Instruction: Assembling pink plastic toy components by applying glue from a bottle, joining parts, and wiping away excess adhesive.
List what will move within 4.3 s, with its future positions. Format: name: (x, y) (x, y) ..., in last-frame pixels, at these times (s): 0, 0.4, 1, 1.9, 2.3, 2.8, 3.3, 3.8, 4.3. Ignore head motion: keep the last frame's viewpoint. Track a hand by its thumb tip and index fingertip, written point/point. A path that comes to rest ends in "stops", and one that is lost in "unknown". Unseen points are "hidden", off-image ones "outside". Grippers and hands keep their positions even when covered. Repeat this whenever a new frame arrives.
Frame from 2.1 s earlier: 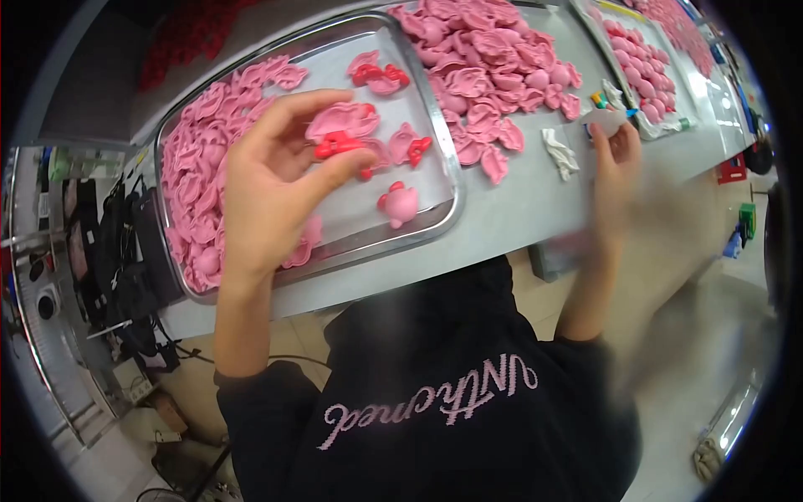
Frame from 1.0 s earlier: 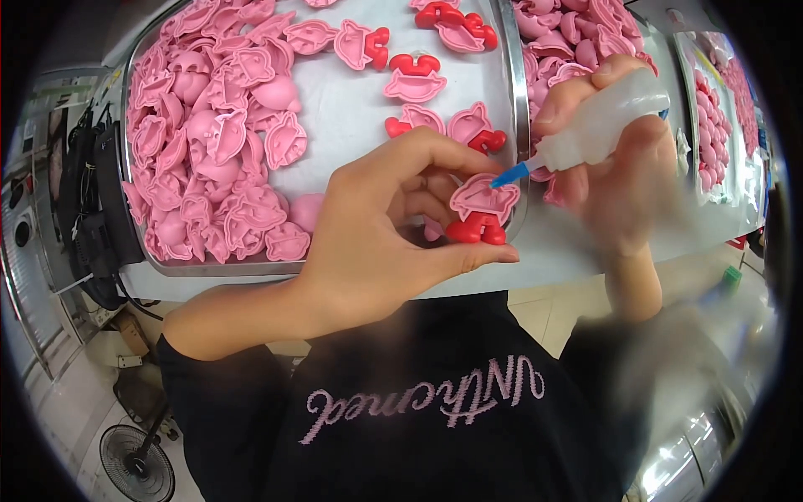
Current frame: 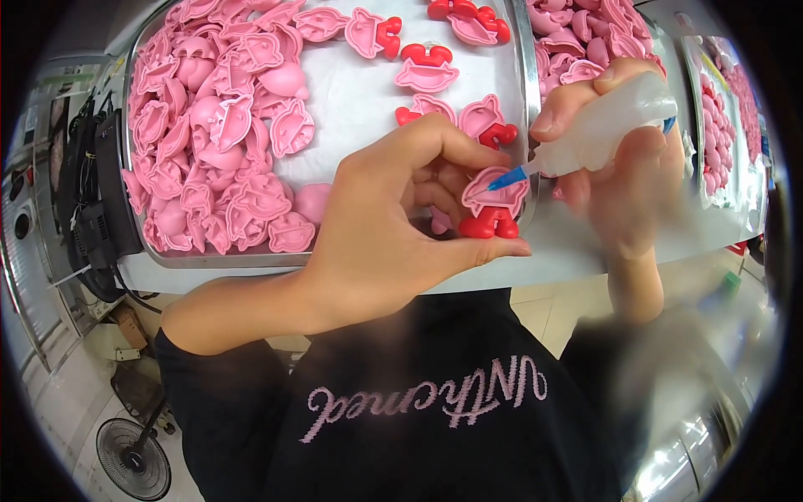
glue bottle with blue nozzle: (602, 128) (609, 138) (617, 151) (615, 139) (619, 143) (623, 140) (627, 135) (637, 138) (639, 140)
right hand: (677, 140)/(592, 74) (644, 138)/(615, 81) (668, 154)/(620, 94) (671, 160)/(618, 83) (661, 158)/(623, 90) (677, 165)/(627, 89) (690, 161)/(619, 82) (694, 169)/(630, 83) (687, 169)/(641, 87)

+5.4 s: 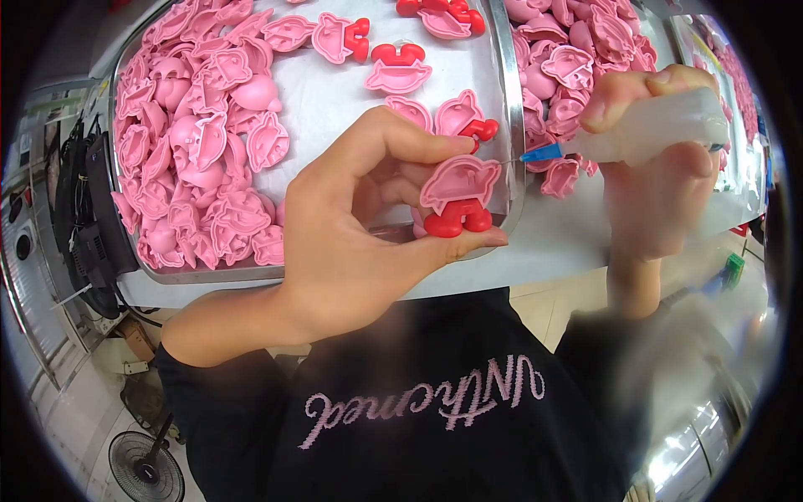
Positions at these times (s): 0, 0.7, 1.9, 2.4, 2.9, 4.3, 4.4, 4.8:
glue bottle with blue nozzle: (647, 129) (652, 131) (644, 164) (641, 166) (632, 154) (627, 184) (622, 179) (618, 182)
right hand: (713, 175)/(643, 71) (720, 170)/(654, 71) (671, 186)/(653, 106) (643, 160)/(638, 90) (679, 167)/(642, 85) (618, 136)/(589, 166) (617, 155)/(575, 141) (610, 276)/(641, 97)

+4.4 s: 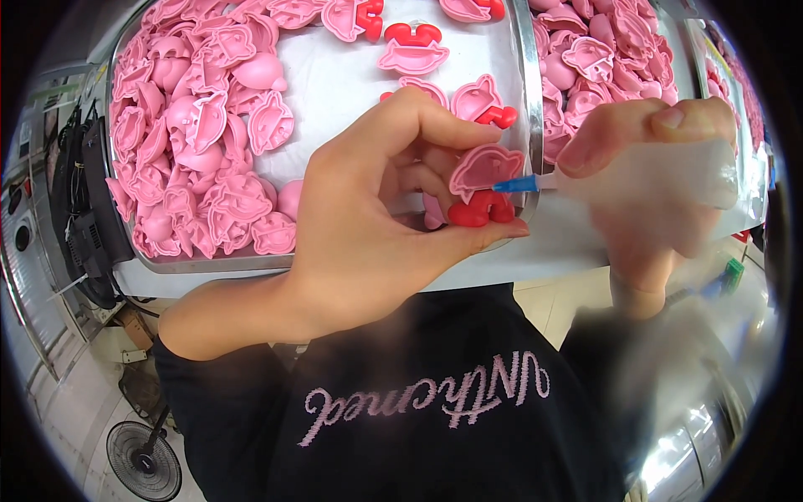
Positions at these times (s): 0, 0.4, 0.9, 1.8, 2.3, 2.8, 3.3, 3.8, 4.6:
pink toy half-shell with red feet: (486, 182) (487, 183) (486, 184) (479, 187) (478, 185) (454, 150) (485, 178) (501, 191) (504, 223)
glue bottle with blue nozzle: (645, 178) (646, 181) (647, 187) (689, 121) (735, 156) (687, 178) stops
pink domed toy half-shell: (578, 176) (578, 176) (578, 176) (578, 176) (578, 176) (578, 176) (580, 204) (581, 216) (525, 247)
left hand: (496, 242)/(491, 144) (490, 238)/(489, 144) (488, 240)/(489, 146) (503, 263)/(500, 145) (498, 244)/(490, 144) (490, 216)/(468, 112) (496, 232)/(495, 135) (501, 250)/(510, 150) (494, 250)/(531, 179)
right hand: (643, 153)/(597, 135) (635, 279)/(669, 96) (619, 251)/(632, 83) unknown

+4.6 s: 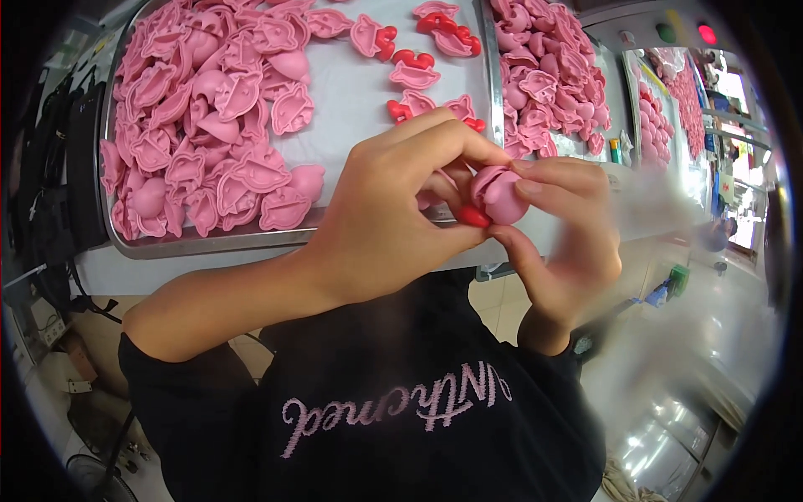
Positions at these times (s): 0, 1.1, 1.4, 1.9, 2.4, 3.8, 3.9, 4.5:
pink toy half-shell with red feet: (481, 197) (485, 198) (485, 199) (480, 205) (477, 207) (501, 203) (502, 203) (501, 217)
pink domed toy half-shell: (506, 198) (502, 193) (503, 193) (498, 198) (496, 198) (508, 217) (508, 217) (507, 226)
left hand: (472, 222)/(500, 162) (480, 212)/(500, 164) (484, 216)/(502, 165) (476, 213)/(501, 165) (476, 215)/(501, 165) (494, 248)/(534, 176) (495, 246)/(532, 176) (478, 227)/(525, 183)
right hand: (494, 224)/(530, 181) (493, 221)/(524, 182) (495, 222)/(530, 187) (493, 221)/(519, 194) (499, 220)/(516, 197) (512, 240)/(550, 201) (513, 236)/(553, 193) (495, 229)/(539, 209)

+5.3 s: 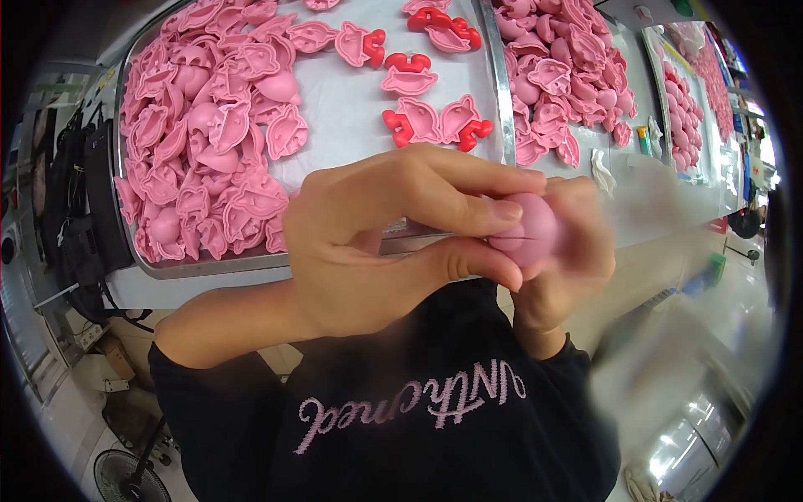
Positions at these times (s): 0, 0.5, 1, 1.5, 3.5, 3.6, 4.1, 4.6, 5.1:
pink toy half-shell with red feet: (522, 220) (517, 220) (514, 210) (513, 254) (511, 206) (510, 201) (494, 213) (482, 218) (518, 223)
pink domed toy half-shell: (527, 250) (525, 246) (512, 229) (506, 272) (496, 211) (495, 207) (483, 222) (478, 232) (506, 230)
crumpled white tissue: (602, 173) (602, 173) (602, 173) (602, 173) (529, 191) (530, 186) (519, 212) (516, 220) (595, 204)
left hand: (486, 296)/(502, 214) (487, 298)/(500, 240) (501, 290)/(496, 176) (481, 321)/(522, 215) (518, 237)/(509, 143) (517, 235)/(504, 141) (512, 258)/(497, 162) (453, 241)/(495, 179) (533, 267)/(520, 176)
right hand: (511, 261)/(551, 202) (485, 263)/(528, 198) (495, 281)/(548, 198) (502, 310)/(570, 248) (554, 231)/(577, 181) (540, 237)/(567, 181) (496, 250)/(544, 204) (486, 255)/(529, 222) (589, 269)/(566, 199)

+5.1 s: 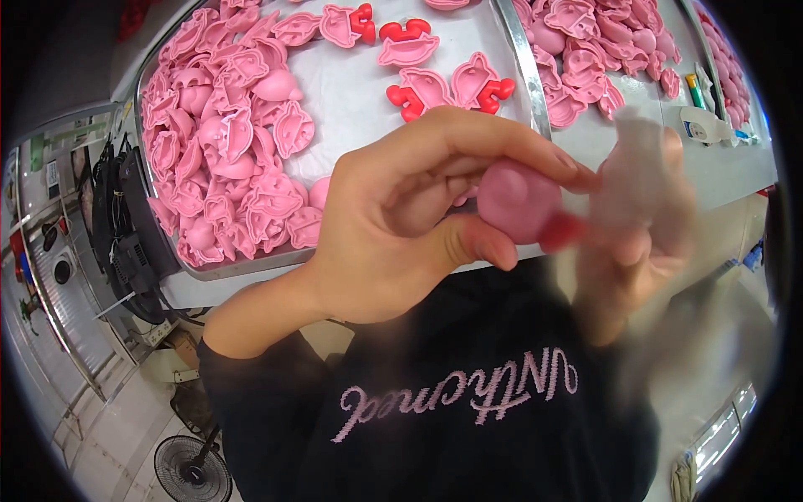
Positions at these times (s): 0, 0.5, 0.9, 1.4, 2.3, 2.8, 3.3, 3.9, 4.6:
pink toy half-shell with red feet: (527, 203) (507, 196) (507, 182) (531, 211) (524, 209) (514, 176) (507, 162) (503, 162) (508, 186)
pink domed toy half-shell: (512, 213) (500, 211) (489, 194) (514, 228) (505, 225) (490, 199) (496, 188) (499, 196) (504, 219)
crumpled white tissue: (634, 169) (519, 180) (530, 209) (646, 267) (607, 218) (555, 150) (568, 170) (564, 175) (570, 209)
left hand: (532, 269)/(537, 140) (485, 222)/(499, 151) (510, 230)/(505, 149) (539, 250)/(532, 160) (526, 297)/(521, 160) (523, 246)/(486, 100) (507, 228)/(479, 87) (495, 211)/(520, 78) (516, 241)/(500, 116)
right hand: (629, 259)/(604, 163) (517, 246)/(543, 180) (547, 241)/(567, 218) (619, 308)/(626, 246) (601, 243)/(605, 228) (553, 227)/(571, 143) (510, 221)/(573, 166) (523, 215)/(571, 170) (530, 213)/(562, 193)

